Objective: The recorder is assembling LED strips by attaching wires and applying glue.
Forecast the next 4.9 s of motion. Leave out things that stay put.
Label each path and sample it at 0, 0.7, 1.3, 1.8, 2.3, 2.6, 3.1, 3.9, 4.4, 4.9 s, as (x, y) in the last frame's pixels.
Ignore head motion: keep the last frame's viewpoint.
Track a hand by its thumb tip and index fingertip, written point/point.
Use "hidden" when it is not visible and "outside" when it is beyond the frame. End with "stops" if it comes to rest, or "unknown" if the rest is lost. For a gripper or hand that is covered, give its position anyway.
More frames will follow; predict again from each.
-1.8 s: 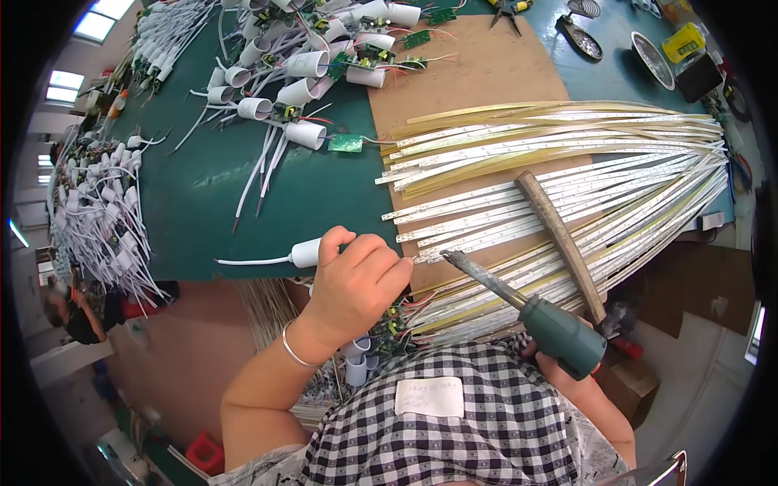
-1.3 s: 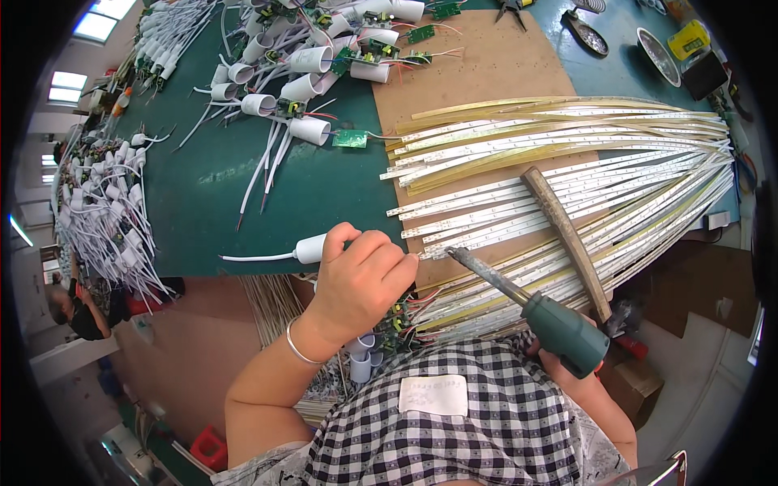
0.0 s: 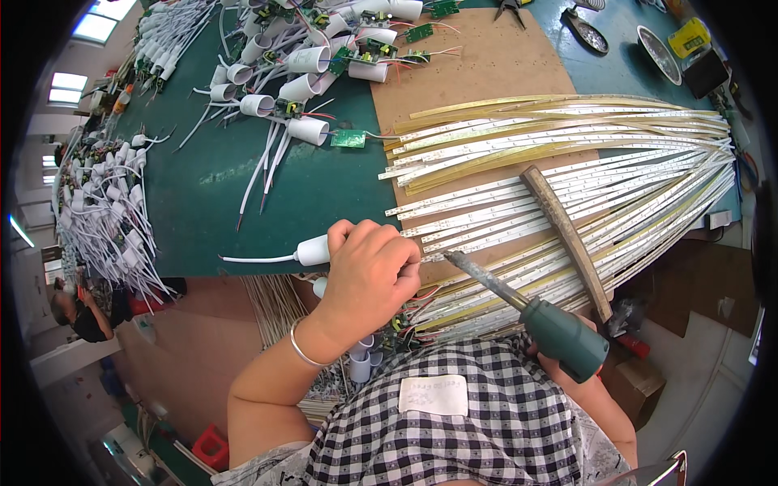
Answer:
green soldering gun: (552, 328) (564, 329) (573, 316) (572, 314) (582, 311) (579, 309) (577, 308) (571, 319) (564, 326) (564, 326)
white end cap with cable and driver board: (312, 250) (312, 251) (317, 250) (322, 249) (323, 264) (314, 281) stops
white end cap with cable and driver board: (308, 129) (308, 129) (308, 129) (308, 129) (308, 129) (308, 129) (290, 178) (331, 231) (336, 233) (336, 227)
left hand: (406, 264)/(408, 265) (405, 265)/(407, 266) (401, 221)/(396, 215) (371, 148)/(372, 136) (332, 265)/(328, 256) (342, 205)/(337, 195) (363, 199)/(361, 192) (414, 261)/(415, 260) stops
right hand: (532, 349)/(531, 322) (536, 347)/(533, 324) (548, 341)/(540, 326) (548, 343)/(543, 305) (556, 342)/(550, 302) (557, 341)/(549, 299) (555, 341)/(547, 301) (545, 342)/(543, 320) (541, 349)/(537, 336) (543, 348)/(539, 335)

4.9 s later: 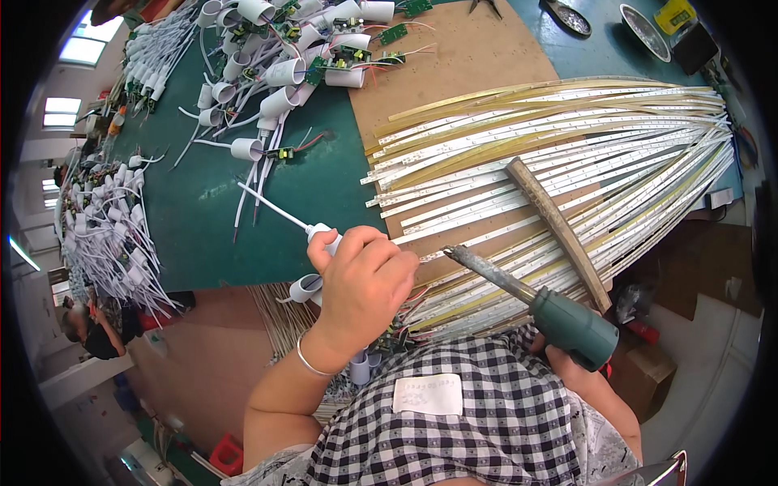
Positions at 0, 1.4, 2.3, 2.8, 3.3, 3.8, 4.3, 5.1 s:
green soldering gun: (562, 320) (553, 319) (548, 324) (548, 327) (556, 322) (559, 320) (561, 321) (545, 318)
right hand: (541, 343)/(537, 330) (533, 348)/(529, 329) (526, 352)/(523, 327) (523, 356)/(522, 327) (533, 346)/(528, 320) (535, 346)/(531, 325) (540, 344)/(534, 329) (528, 348)/(522, 331)

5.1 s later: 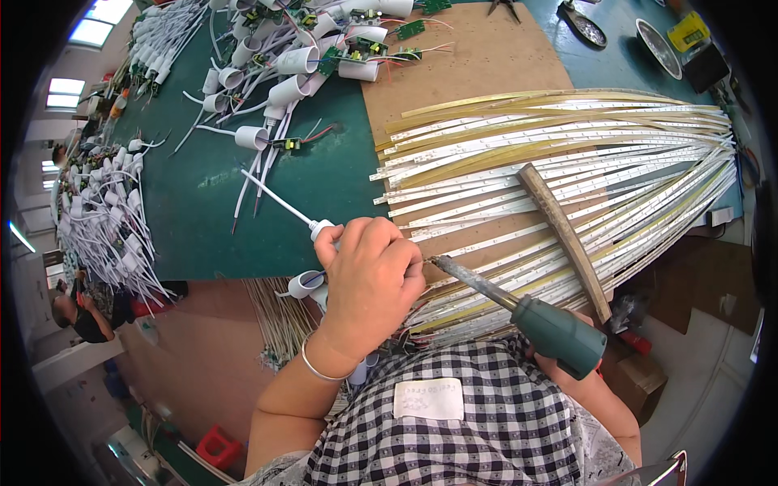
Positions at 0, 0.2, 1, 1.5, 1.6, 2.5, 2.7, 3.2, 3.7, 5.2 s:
green soldering gun: (547, 326) (545, 324) (584, 312) (589, 310) (589, 311) (575, 316) (574, 316) (567, 316) (561, 318) (557, 313)
white end cap with cable and driver board: (323, 230) (323, 231) (329, 230) (329, 230) (325, 229) (340, 246) hidden hidden hidden hidden
white end cap with cable and driver board: (252, 137) (252, 137) (252, 137) (252, 137) (252, 137) (285, 153) (310, 179) (319, 196) stops
left hand: (408, 266)/(408, 267) (409, 266)/(409, 267) (414, 262)/(415, 266) (416, 263)/(418, 263) (406, 254)/(407, 252) (355, 188)/(355, 182) (380, 229)/(383, 221) (388, 245)/(398, 239) (392, 251)/(404, 244) (391, 248)/(406, 241)
right hand: (529, 355)/(524, 337) (529, 354)/(524, 334) (559, 350)/(558, 303) (560, 348)/(567, 300) (561, 349)/(569, 300) (551, 345)/(548, 305) (545, 338)/(542, 315) (548, 345)/(540, 312) (536, 344)/(534, 316) (527, 344)/(525, 322)

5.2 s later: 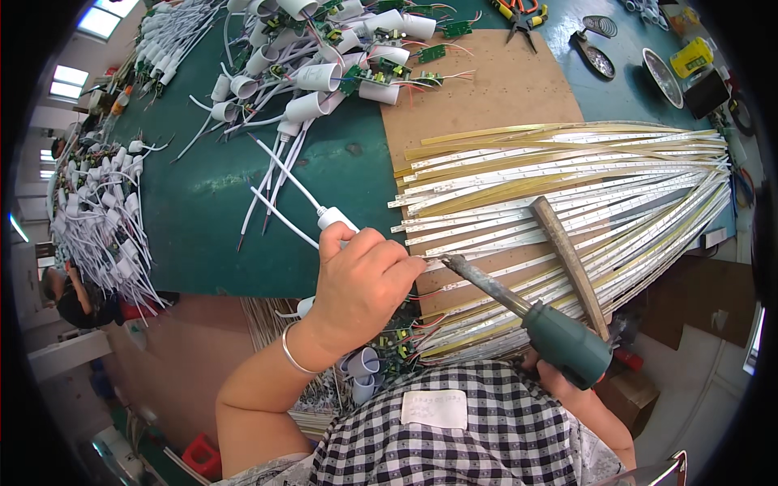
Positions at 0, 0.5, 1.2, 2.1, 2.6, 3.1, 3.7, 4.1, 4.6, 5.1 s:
right hand: (527, 364)/(525, 343) (525, 364)/(522, 342) (526, 365)/(523, 343) (524, 365)/(521, 339) (525, 366)/(521, 340) (533, 364)/(533, 323) (527, 361)/(525, 339) stops

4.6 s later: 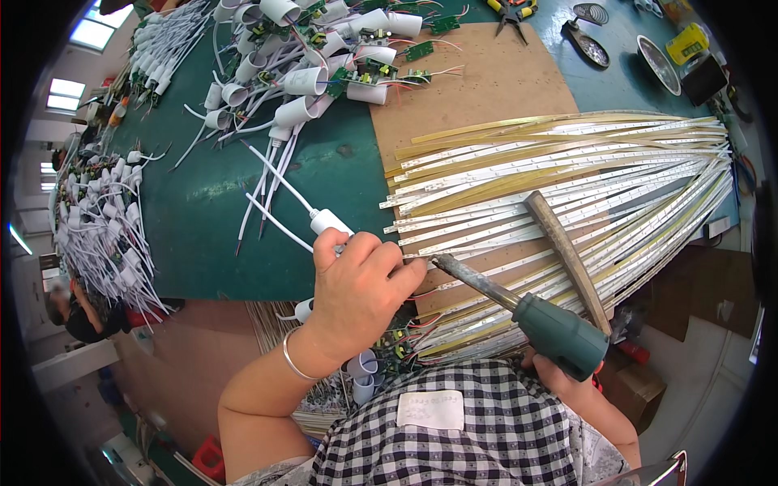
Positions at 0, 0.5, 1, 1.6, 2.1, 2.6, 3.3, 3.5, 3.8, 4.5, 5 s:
green soldering gun: (547, 326) (544, 326) (547, 328) (551, 329) (549, 331) (562, 331) (555, 328) (555, 328) (553, 328) (547, 326) (544, 330)

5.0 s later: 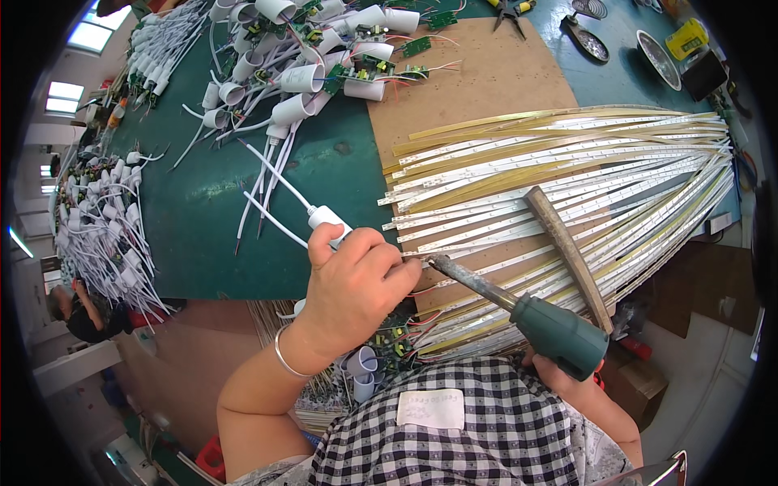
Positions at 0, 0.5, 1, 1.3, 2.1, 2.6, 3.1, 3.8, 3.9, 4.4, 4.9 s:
green soldering gun: (546, 327) (558, 325) (569, 315) (585, 306) (594, 292) (595, 294) (596, 291) (586, 295) (586, 297) (571, 308) (556, 255)
white end cap with cable and driver board: (291, 109) (291, 109) (291, 109) (291, 109) (291, 109) (284, 116) (279, 114) (288, 213) (292, 211) (320, 217) (320, 224)
white end cap with cable and driver board: (301, 79) (301, 79) (301, 79) (301, 79) (301, 79) (296, 81) (292, 84) (293, 157) stops
right hand: (525, 361)/(524, 333) (525, 358)/(523, 337) (545, 351)/(539, 311) (556, 345)/(552, 309) (567, 332)/(573, 291) (572, 327)/(568, 294) (578, 325)/(571, 296) (564, 335)/(564, 292) (563, 338)/(563, 293) (548, 349)/(549, 305) (538, 317)/(526, 245)

